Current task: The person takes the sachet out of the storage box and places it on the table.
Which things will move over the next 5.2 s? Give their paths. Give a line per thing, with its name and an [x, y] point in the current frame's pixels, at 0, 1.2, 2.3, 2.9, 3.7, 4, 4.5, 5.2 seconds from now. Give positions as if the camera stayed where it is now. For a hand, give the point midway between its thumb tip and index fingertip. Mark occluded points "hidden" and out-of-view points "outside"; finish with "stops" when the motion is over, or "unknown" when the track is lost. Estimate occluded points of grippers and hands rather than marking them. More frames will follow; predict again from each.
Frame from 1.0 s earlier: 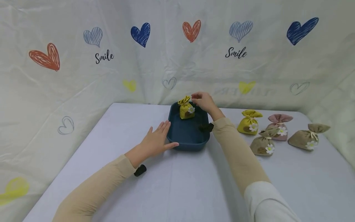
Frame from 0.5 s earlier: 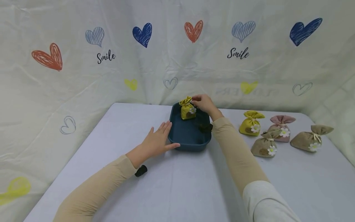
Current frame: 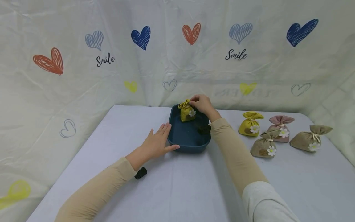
yellow sachet with white flower: [187, 112] [188, 109] [192, 108] [197, 110] [208, 120] [215, 124] [228, 129] [250, 130]
right hand: [194, 102] [195, 98] [203, 94] [209, 95] [219, 104] [227, 109] [243, 114] [268, 114]

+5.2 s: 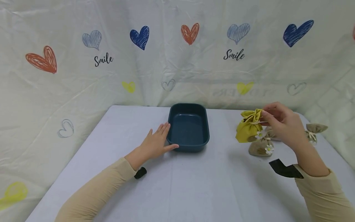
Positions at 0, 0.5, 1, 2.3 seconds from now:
yellow sachet with white flower: [249, 128] [270, 131] [289, 132] [290, 148]
right hand: [267, 113] [291, 113] [312, 115] [309, 136]

